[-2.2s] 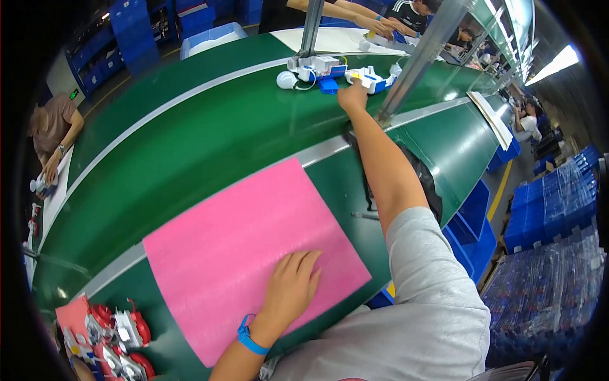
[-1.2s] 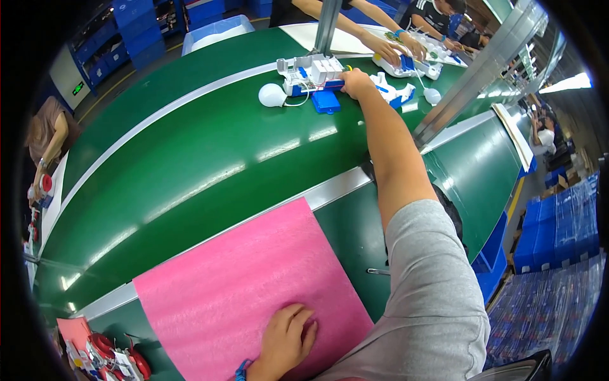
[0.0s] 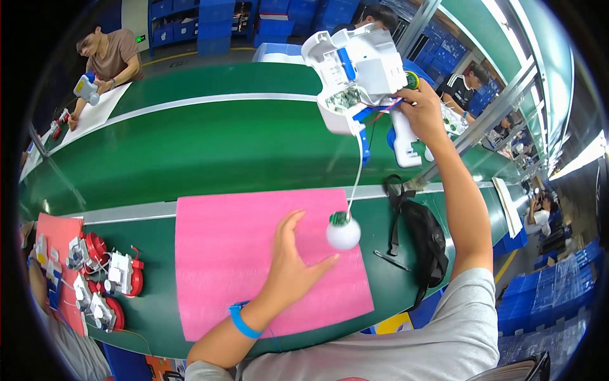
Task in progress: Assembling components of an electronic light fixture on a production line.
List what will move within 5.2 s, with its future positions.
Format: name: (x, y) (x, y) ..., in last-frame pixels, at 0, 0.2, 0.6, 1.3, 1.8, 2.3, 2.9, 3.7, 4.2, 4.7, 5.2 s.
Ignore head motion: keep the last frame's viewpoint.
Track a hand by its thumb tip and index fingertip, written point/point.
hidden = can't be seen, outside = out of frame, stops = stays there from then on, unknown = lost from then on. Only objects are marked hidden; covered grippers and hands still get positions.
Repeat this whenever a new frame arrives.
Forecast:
white and blue housing half with circuit board: (356, 76) (324, 118) (295, 185) (260, 243) (254, 252) stops
white and blue housing half with yellow insert: (403, 138) (387, 182) (367, 238) (361, 261) (342, 271) (357, 268) (342, 290) stops
white light bulb on a cable: (343, 232) (323, 265) (303, 320) (182, 336) (170, 319) (159, 301) stops
blue battery box: (364, 148) (327, 226) (318, 270) (272, 302) stops
red and white motor assembly: (125, 273) (125, 273) (125, 273) (125, 273) (125, 273) (125, 273) (130, 266) (50, 232) (47, 214) (80, 236) (145, 224)
left hand: (329, 256)/(301, 215) (351, 271)/(318, 216) (327, 288)/(322, 260) (201, 300)/(200, 298) (203, 299)/(206, 267) (194, 316)/(185, 306) (135, 275)/(116, 246) (40, 250)/(44, 230) unknown
right hand: (399, 105)/(393, 96) (382, 139)/(377, 127) (356, 197)/(348, 185) (309, 250)/(303, 238) (341, 269)/(337, 245) (365, 312)/(361, 294) (288, 315)/(271, 301) (267, 279)/(256, 265) (178, 246)/(161, 205) (244, 253)/(248, 280) (274, 306)/(258, 288)

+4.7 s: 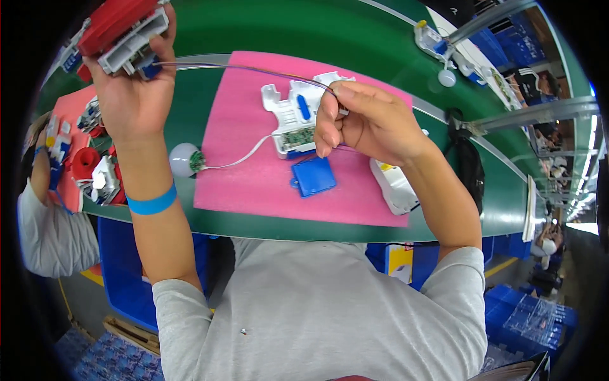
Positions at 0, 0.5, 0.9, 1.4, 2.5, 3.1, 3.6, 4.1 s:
red and white motor assembly: (124, 33) (210, 45) (215, 58) (219, 75) (218, 78) (226, 63) (220, 67) (244, 69)
left hand: (82, 56)/(126, 3) (165, 51)/(208, 20) (173, 59)/(218, 28) (176, 57)/(213, 29) (174, 59)/(215, 30) (187, 56)/(223, 34) (198, 63)/(240, 43) (229, 64)/(242, 54)
right hand: (340, 84)/(333, 116) (347, 162)/(336, 134) (346, 157)/(338, 150) (307, 137)/(305, 136) (303, 148)/(305, 145) (296, 144)/(298, 135) (297, 108)/(299, 95) (257, 90)/(270, 41)

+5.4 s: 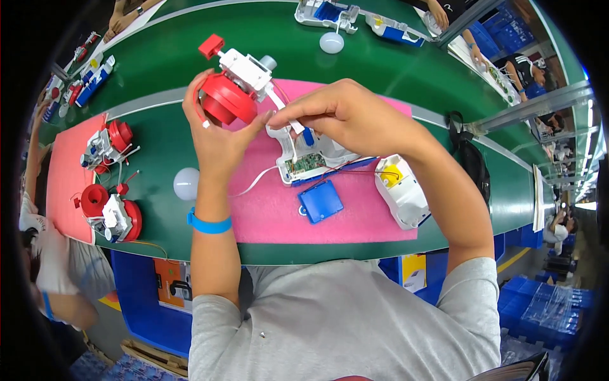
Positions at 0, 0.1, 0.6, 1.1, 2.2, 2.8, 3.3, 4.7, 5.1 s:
red and white motor assembly: (236, 86) (239, 87) (259, 100) (269, 111) (273, 128) (271, 130) (269, 129) (265, 118) (287, 125)
left hand: (270, 115)/(207, 74) (271, 115)/(211, 71) (265, 121)/(249, 74) (289, 114)/(263, 107) (260, 138)/(280, 113) (265, 146)/(279, 109) (262, 144)/(275, 109) (251, 133)/(263, 100) (269, 142)/(293, 126)
right hand: (308, 125)/(273, 122) (316, 136)/(287, 126) (313, 127)/(309, 116) (325, 142)/(306, 136) (308, 154)/(304, 151) (305, 148)/(303, 148) (304, 148)/(307, 146) (299, 143)/(301, 140) (317, 147)/(302, 89)

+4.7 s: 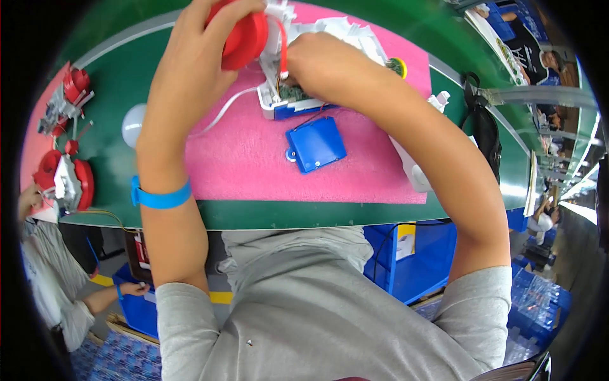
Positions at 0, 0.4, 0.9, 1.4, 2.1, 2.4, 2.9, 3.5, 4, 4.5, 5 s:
red and white motor assembly: (252, 33) (283, 38) (247, 32) (196, 68) (215, 72) (229, 69) (235, 60) (237, 56) (244, 58) (248, 53) (258, 68)
left hand: (231, 56)/(253, 7) (255, 64)/(293, 37) (241, 40)/(213, 2) (177, 89)/(163, 43) (198, 84)/(189, 45) (210, 83)/(202, 40) (209, 69)/(209, 35) (209, 71)/(209, 32) (216, 74)/(219, 30) (236, 65)/(226, 28) (239, 275)/(234, 278)
right hand: (293, 76)/(297, 73) (326, 67)/outside (273, 65)/(260, 27) (283, 50)/(262, 48) (275, 62)/(276, 59) (312, 46)/(309, 40) (314, 67)/(293, 66) (304, 76)/(302, 67) (313, 87)/(300, 81) (327, 63)/(309, 59) (327, 18)/(322, 27)

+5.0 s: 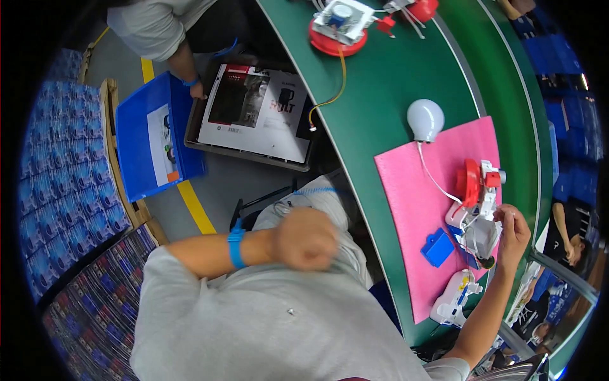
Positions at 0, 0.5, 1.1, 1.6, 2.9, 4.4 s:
brown crate with printed cardboard sheet: (255, 112) (248, 114) (241, 116) (240, 109) (196, 149) (125, 139)
left hand: (333, 240)/(332, 238) (330, 151)/(331, 149) (321, 157)/(320, 149) (307, 158)/(308, 147) (186, 235)/(195, 225) (111, 204)/(114, 195)
right hand: (508, 212)/(501, 210) (518, 233)/(512, 229) (514, 223)/(508, 217) (506, 208)/(501, 204) (514, 188)/(511, 178) (520, 198)/(517, 195)

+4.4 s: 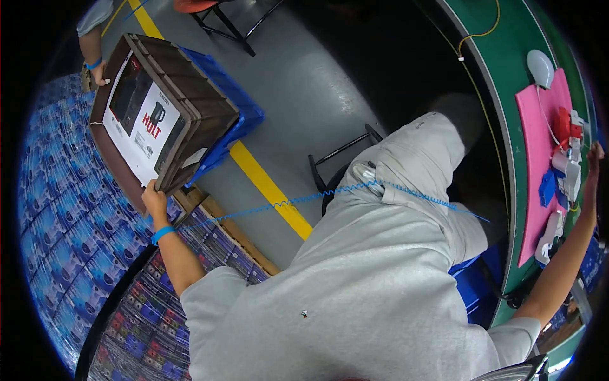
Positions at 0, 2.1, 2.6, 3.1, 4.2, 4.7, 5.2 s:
brown crate with printed cardboard sheet: (157, 116) (163, 125) (520, 64) (520, 64) (520, 64) (520, 64) hidden
left hand: (155, 192)/(157, 180) (184, 165)/(173, 166) (449, 113)/(466, 80) (579, 135)/(588, 117) (570, 103)/(574, 82) (534, 108)/(558, 88) (548, 136)/(569, 96)

